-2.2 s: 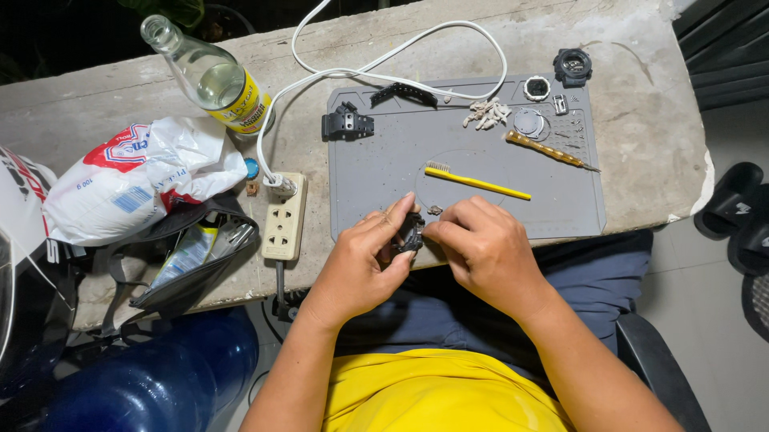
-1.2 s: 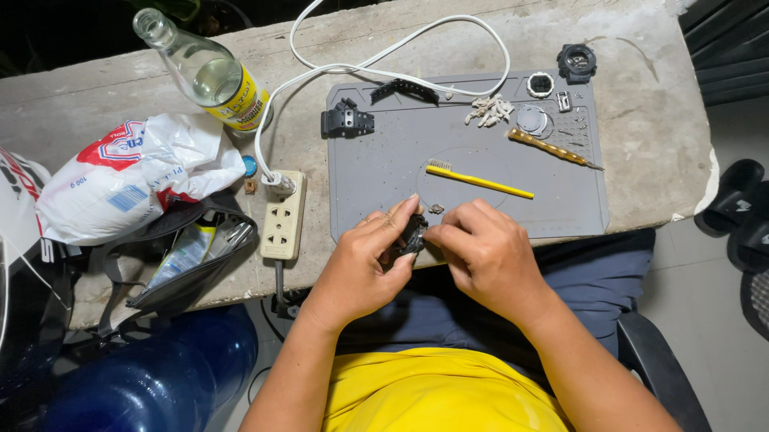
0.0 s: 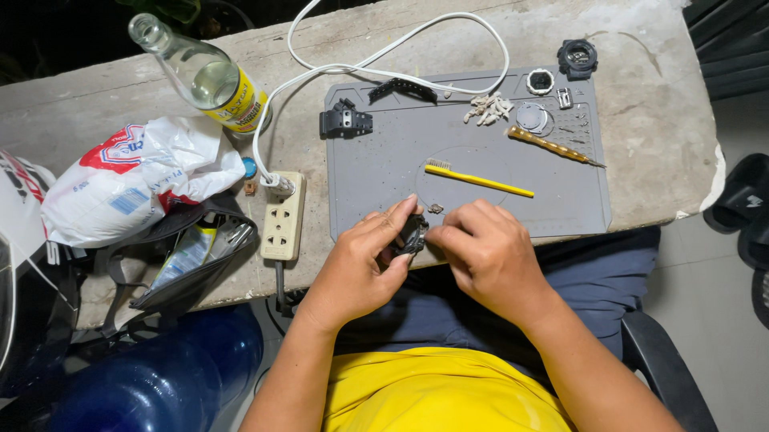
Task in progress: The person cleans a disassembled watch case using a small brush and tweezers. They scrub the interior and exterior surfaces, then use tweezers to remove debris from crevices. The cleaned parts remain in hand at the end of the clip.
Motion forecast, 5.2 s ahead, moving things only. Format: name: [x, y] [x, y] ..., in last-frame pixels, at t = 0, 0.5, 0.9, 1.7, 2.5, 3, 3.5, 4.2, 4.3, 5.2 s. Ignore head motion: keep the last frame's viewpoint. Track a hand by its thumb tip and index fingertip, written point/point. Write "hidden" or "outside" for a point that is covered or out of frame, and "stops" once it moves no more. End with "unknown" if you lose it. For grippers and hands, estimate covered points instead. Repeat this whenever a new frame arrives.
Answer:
black watch case bezel: [412, 234] [407, 247] [412, 251] [416, 252] [423, 248] [423, 246] [423, 246] [425, 247] [424, 246] [424, 236]
yellow-handled metal tweezers: hidden [435, 238] hidden hidden [421, 248] hidden hidden hidden hidden [425, 227]
left hand: [405, 257]/[415, 196] [425, 263]/[401, 218] [439, 269]/[407, 242] [421, 279]/[415, 258] [437, 272]/[407, 208] [435, 271]/[416, 226] [434, 273]/[417, 224] [433, 273]/[418, 224] [435, 274]/[417, 225] [417, 248]/[414, 239]
right hand: [438, 234]/[436, 244] [446, 236]/[435, 237] [442, 246]/[431, 249] [435, 254]/[426, 244] [438, 245]/[436, 255] [438, 241]/[441, 255] [440, 242]/[446, 259] [443, 240]/[448, 257] [442, 244]/[448, 261] [440, 228]/[428, 226]

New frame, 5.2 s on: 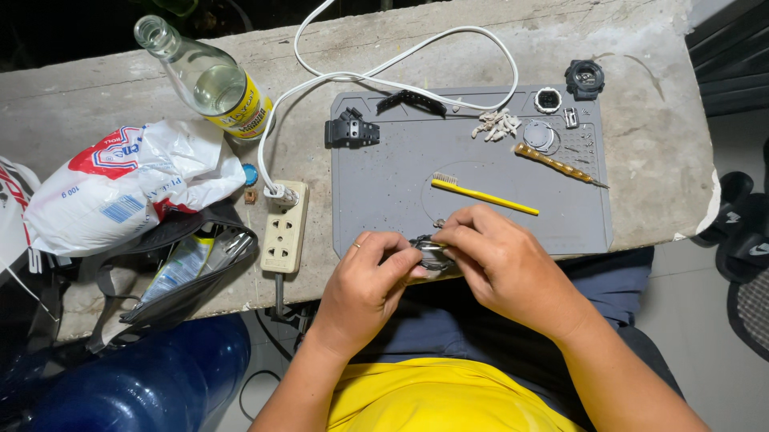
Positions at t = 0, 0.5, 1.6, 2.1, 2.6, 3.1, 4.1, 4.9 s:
black watch case bezel: [433, 254] [423, 252] [394, 240] [395, 236] [394, 236] [395, 236] [399, 238] [401, 238]
yellow-handled metal tweezers: [433, 245] [431, 247] [418, 244] stops
left hand: [425, 266]/[422, 256] [444, 269]/[411, 226] [391, 257]/[393, 207] [395, 254]/[399, 205] [393, 252]/[402, 208] [395, 254]/[402, 212] [401, 256]/[407, 214] [402, 255]/[409, 210]
right hand: [448, 246]/[436, 243] [442, 251]/[432, 247] [426, 239]/[416, 238] [426, 240]/[419, 234] [423, 231]/[421, 231] stops

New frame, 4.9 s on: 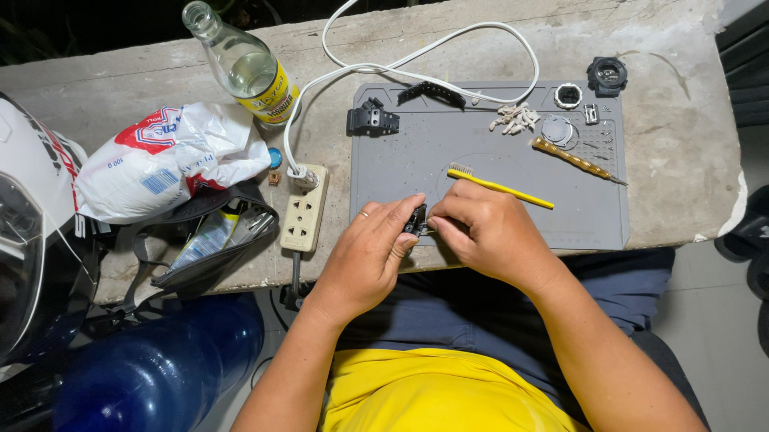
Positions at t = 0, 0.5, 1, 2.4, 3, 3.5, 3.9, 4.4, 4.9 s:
black watch case bezel: [416, 220] [417, 219] [416, 218] [408, 229] [375, 218] [430, 219] [393, 231] [395, 231] [370, 220]
yellow-handled metal tweezers: [429, 229] [429, 229] [431, 227] [448, 242] [483, 218] [453, 222] [416, 206] [418, 203] [392, 190]
small yellow brush: [501, 188] [501, 188] [501, 188] [501, 188] [501, 188] [501, 188] [501, 188] [501, 188] [519, 191]
left hand: [416, 236]/[425, 193] [416, 234]/[427, 191] [416, 233]/[427, 191] [391, 233]/[400, 207] [379, 240]/[375, 215] [445, 245]/[442, 232] [403, 227]/[408, 217] [403, 230]/[408, 214] [378, 218]/[382, 203]
right hand: [436, 220]/[435, 221] [436, 221]/[444, 224] [441, 220]/[450, 222] [450, 246]/[437, 238] [485, 225]/[484, 209] [466, 221]/[468, 202] [477, 206]/[474, 199] [510, 148]/[511, 151] [517, 200]/[519, 201]

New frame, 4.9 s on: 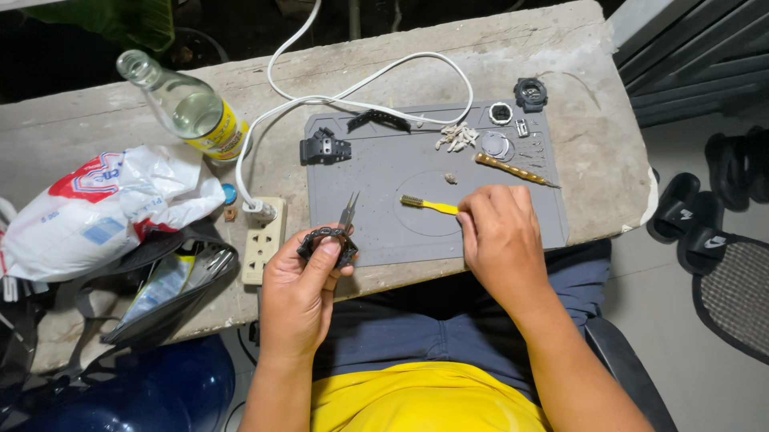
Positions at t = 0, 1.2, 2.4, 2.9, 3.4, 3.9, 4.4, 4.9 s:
black watch case bezel: [327, 247] [283, 256] [274, 257] [280, 260] [271, 259] [274, 260] [285, 254] [271, 251]
yellow-handled metal tweezers: [346, 216] [297, 219] [289, 221] [298, 222] [287, 223] [291, 223] [301, 219] [286, 217]
small yellow brush: [452, 210] [382, 310] [385, 265] [340, 273] [391, 232] [335, 251] [382, 206] [334, 225]
left hand: [335, 244]/[338, 229] [286, 249]/[289, 238] [276, 251]/[280, 242] [285, 252]/[288, 245] [274, 251]/[279, 244] [279, 251]/[282, 245] [291, 249]/[293, 235] [278, 245]/[279, 230]
right hand: [464, 213]/[466, 214] [405, 305]/[398, 282] [415, 271]/[402, 256] [373, 279]/[359, 269] [431, 244]/[414, 229] [378, 255]/[356, 249] [412, 223]/[395, 210] [378, 238]/[363, 219]

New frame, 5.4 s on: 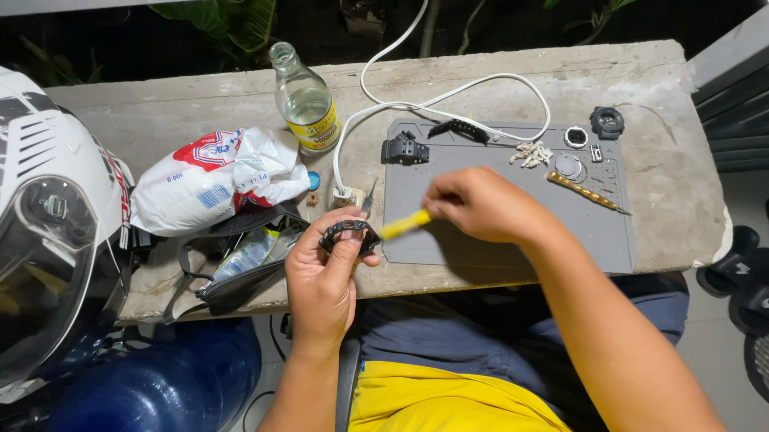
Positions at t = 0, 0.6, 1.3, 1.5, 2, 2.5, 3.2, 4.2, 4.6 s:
black watch case bezel: [350, 236] [350, 236] [343, 240] [336, 245] [335, 243] [341, 244] [348, 243] [389, 246] [381, 239]
yellow-handled metal tweezers: [367, 203] [369, 202] [361, 208] [353, 212] [350, 214] [358, 214] [367, 213] [415, 225] [402, 215]
small yellow brush: [419, 218] [419, 203] [430, 173] [438, 203] [421, 240] [420, 219] [432, 248] [419, 298] [438, 262]
left hand: [356, 230]/[358, 224] [357, 227]/[360, 224] [351, 232]/[352, 225] [343, 236]/[345, 229] [341, 236]/[342, 230] [349, 237]/[349, 232] [353, 238]/[354, 224] [393, 241]/[402, 227] [360, 231]/[387, 218]
right hand: [433, 210]/[429, 213] [433, 196]/[429, 196] [449, 173]/[444, 164] [464, 210]/[448, 197] [430, 258]/[429, 247] [426, 235]/[424, 227] [438, 270]/[435, 260] [428, 306]/[417, 292] [453, 279]/[445, 266]

